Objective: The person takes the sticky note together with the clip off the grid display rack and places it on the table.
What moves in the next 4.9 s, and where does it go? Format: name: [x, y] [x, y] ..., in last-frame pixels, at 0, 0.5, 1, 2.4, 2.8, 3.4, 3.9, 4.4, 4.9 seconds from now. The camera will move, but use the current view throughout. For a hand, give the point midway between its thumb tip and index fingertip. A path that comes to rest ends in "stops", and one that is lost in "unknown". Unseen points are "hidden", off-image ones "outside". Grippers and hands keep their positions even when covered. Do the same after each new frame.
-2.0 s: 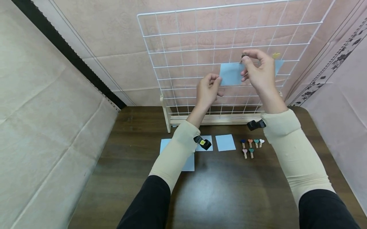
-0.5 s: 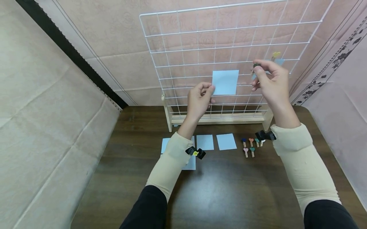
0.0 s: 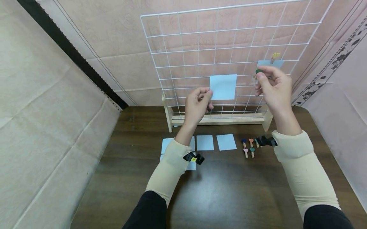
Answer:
light blue sticky note: [223, 87] [216, 94] [215, 102] [207, 124] [207, 129] [207, 136] [206, 142] [206, 148] [206, 152]
dark green heart clip: [257, 73] [261, 82] [266, 93] [265, 118] [263, 127] [264, 134] [263, 140] [260, 146] [259, 151]
left hand: [210, 91] [205, 99] [203, 106] [197, 127] [198, 132] [198, 139] [196, 144] [198, 150] [198, 154]
right hand: [255, 70] [260, 79] [264, 90] [264, 117] [262, 125] [263, 132] [262, 137] [260, 143] [257, 148]

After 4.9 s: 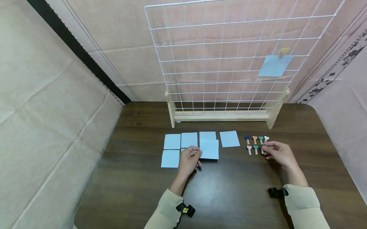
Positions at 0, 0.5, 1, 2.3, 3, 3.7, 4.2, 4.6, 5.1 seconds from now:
light blue sticky note: [209, 149] [208, 151] [208, 153] [210, 157] [214, 159] stops
left hand: [200, 151] [200, 152] [200, 152] [203, 157] [206, 150] [210, 139] [221, 130] [228, 122] [236, 109]
right hand: [261, 146] [260, 147] [261, 147] [262, 145] [262, 145] [262, 141] [264, 128] [268, 118] [274, 99]

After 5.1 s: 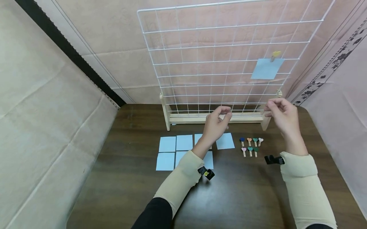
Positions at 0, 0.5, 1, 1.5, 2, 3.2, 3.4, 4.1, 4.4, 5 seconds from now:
light blue sticky note: [267, 69] [267, 69] [267, 69] [267, 69] [267, 69] [264, 73] [262, 76] [256, 82] [252, 88] [249, 99]
yellow heart clip: [275, 55] [275, 55] [275, 55] [275, 55] [274, 55] [281, 54] [282, 56] [283, 63] [281, 70] [275, 82]
left hand: [230, 111] [238, 99] [244, 90] [248, 80] [253, 71] [253, 76] [250, 79] [245, 86] [241, 92] [238, 101]
right hand: [266, 102] [271, 83] [276, 68] [281, 53] [275, 50] [281, 49] [282, 52] [283, 59] [280, 66] [274, 78]

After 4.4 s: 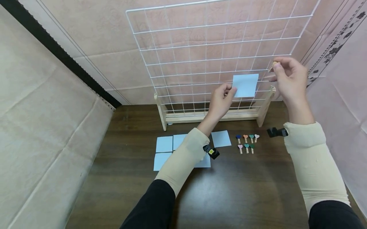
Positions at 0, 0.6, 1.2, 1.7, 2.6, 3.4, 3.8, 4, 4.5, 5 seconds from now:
light blue sticky note: [245, 86] [242, 97] [237, 104] [233, 110] [225, 123] [221, 134] [220, 137] [220, 140] [219, 143] [221, 151]
yellow heart clip: [274, 66] [268, 79] [269, 89] [269, 99] [264, 116] [262, 133] [261, 138] [259, 143] [257, 148] [257, 148]
left hand: [235, 89] [232, 99] [227, 106] [224, 111] [216, 124] [214, 135] [213, 138] [214, 140] [212, 143] [213, 145]
right hand: [272, 62] [267, 75] [267, 85] [267, 96] [263, 114] [261, 130] [260, 135] [258, 140] [256, 145] [255, 146]

